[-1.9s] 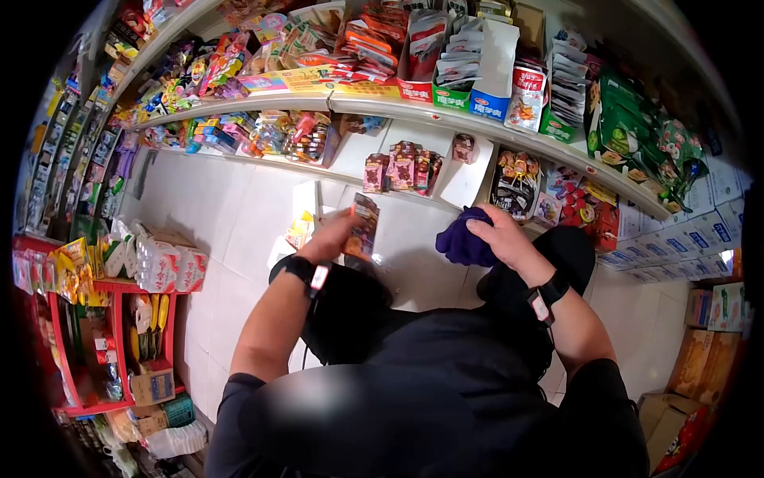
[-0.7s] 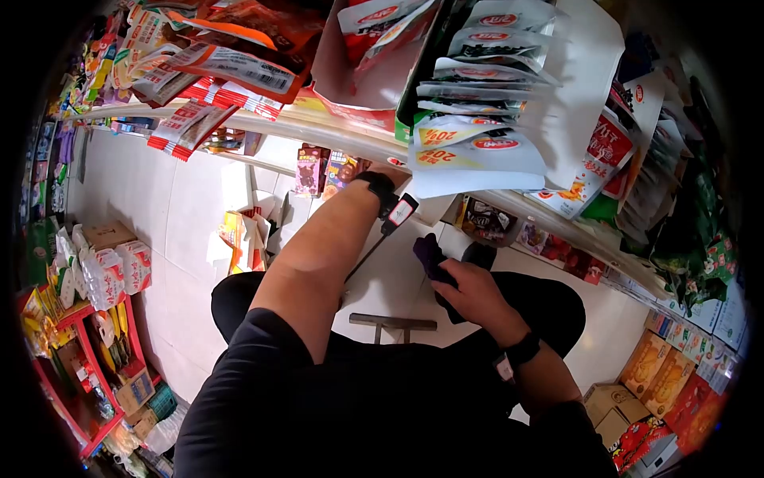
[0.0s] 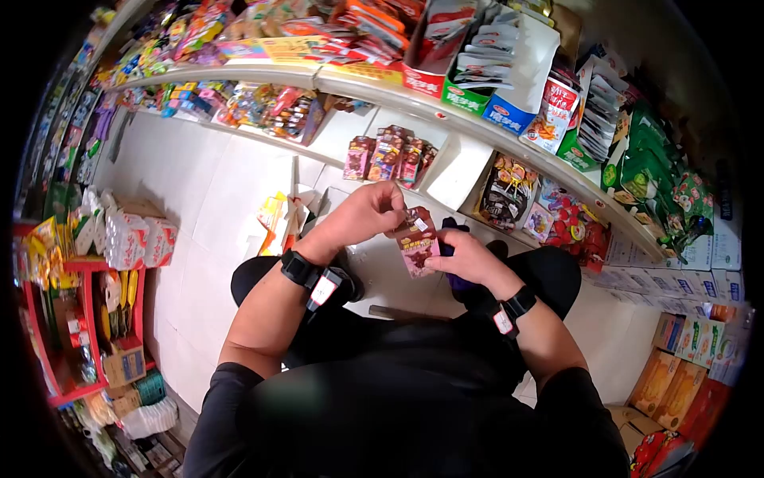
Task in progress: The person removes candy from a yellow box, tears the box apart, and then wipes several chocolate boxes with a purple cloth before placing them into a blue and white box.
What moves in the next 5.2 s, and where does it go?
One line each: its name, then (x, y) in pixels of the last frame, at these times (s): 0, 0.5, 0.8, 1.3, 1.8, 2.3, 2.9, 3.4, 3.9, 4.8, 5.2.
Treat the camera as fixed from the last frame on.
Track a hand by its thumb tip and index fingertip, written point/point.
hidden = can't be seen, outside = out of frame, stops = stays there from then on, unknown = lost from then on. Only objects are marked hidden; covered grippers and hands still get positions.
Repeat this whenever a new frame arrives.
purple cloth: (457, 257) (405, 305) (467, 293) (442, 317) (417, 320) (433, 321) (451, 354) (437, 372) (469, 328) (449, 298) (467, 244)
pink and brown chocolate box: (417, 241) (345, 269) (351, 281) (375, 317) (363, 295) (357, 289) (387, 296) (397, 285) (379, 289) (342, 234) (334, 177)
left hand: (401, 209)/(398, 208) (349, 281)/(357, 254) (344, 289)/(355, 261) (359, 330)/(379, 300) (351, 313)/(374, 285) (337, 316)/(361, 280) (387, 349)/(400, 289) (388, 330)/(399, 286) (379, 336)/(387, 286) (346, 234)/(351, 221) (337, 162)/(334, 158)
right hand: (434, 249)/(435, 223) (430, 286)/(422, 273) (472, 289)/(454, 255) (484, 284)/(458, 262) (414, 339)/(397, 290) (431, 342)/(411, 286) (412, 368)/(414, 324) (407, 363)/(378, 356) (438, 328)/(425, 301) (442, 295)/(433, 289) (457, 247)/(454, 240)

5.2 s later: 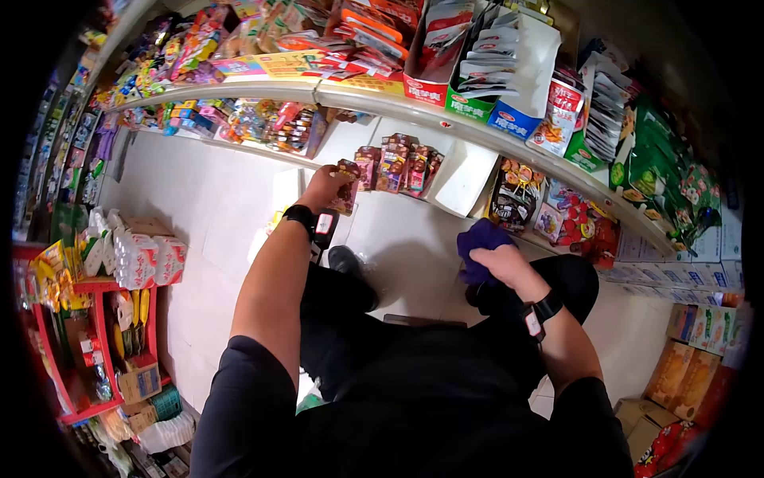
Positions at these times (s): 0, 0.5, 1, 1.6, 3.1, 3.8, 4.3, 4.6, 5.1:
purple cloth: (481, 249) (478, 218) (474, 239) (473, 276) (509, 273) (485, 239) (478, 251) (484, 241) (478, 265)
blue and white display box: (463, 177) (463, 177) (476, 184) (445, 210) (379, 268) (361, 222) (379, 243) (393, 254) (144, 247)
pink and brown chocolate box: (345, 188) (364, 171) stops
left hand: (349, 172)/(345, 168) (365, 147)/(369, 141) (380, 204)/(385, 191) (415, 243)/(395, 222) (377, 229)/(365, 239) (378, 227)/(364, 215) (394, 241)/(382, 225) (395, 246)/(391, 223) (131, 275)/(113, 261)
right hand: (472, 252)/(467, 245) (473, 195)/(470, 199) (465, 219)/(466, 220) (458, 242)/(473, 253) (503, 244)/(497, 246) (493, 236)/(489, 237) (491, 240)/(489, 241) (489, 230)/(486, 227) (487, 234)/(485, 234)

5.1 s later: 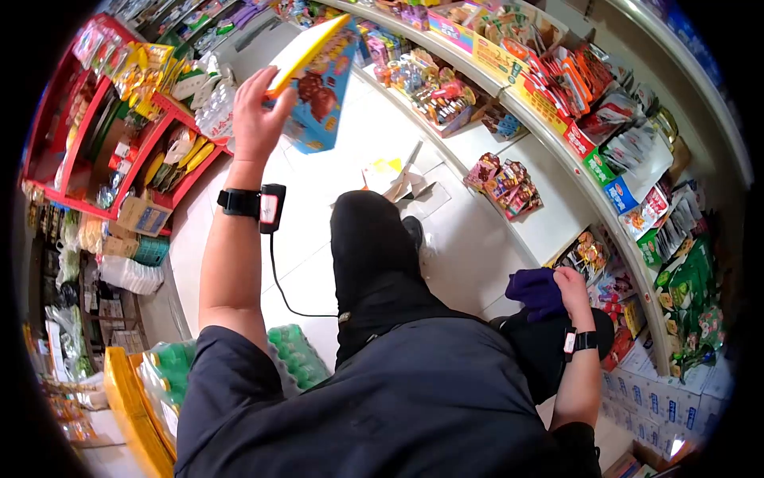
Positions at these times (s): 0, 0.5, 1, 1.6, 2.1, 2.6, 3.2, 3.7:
purple cloth: (534, 292) (543, 315) (518, 288) (508, 282) (585, 262) (601, 255) hidden hidden
blue and white display box: (313, 84) (300, 226) (306, 258) (289, 225) (326, 176) (479, 215) (534, 223) (522, 224)
left hand: (291, 90)/(280, 67) (292, 214)/(280, 211) (317, 256)/(307, 254) (271, 228)/(280, 226) (274, 195)/(308, 176) (393, 195)/(448, 192) (477, 251)/(502, 210) (470, 243)/(502, 210)
right hand: (555, 271)/(552, 271) (562, 287)/(561, 291) (538, 272)/(539, 277) (521, 260)/(518, 262) (668, 263)/(653, 216) (620, 227)/(642, 189) (567, 158)/(576, 152) (576, 177)/(579, 170)

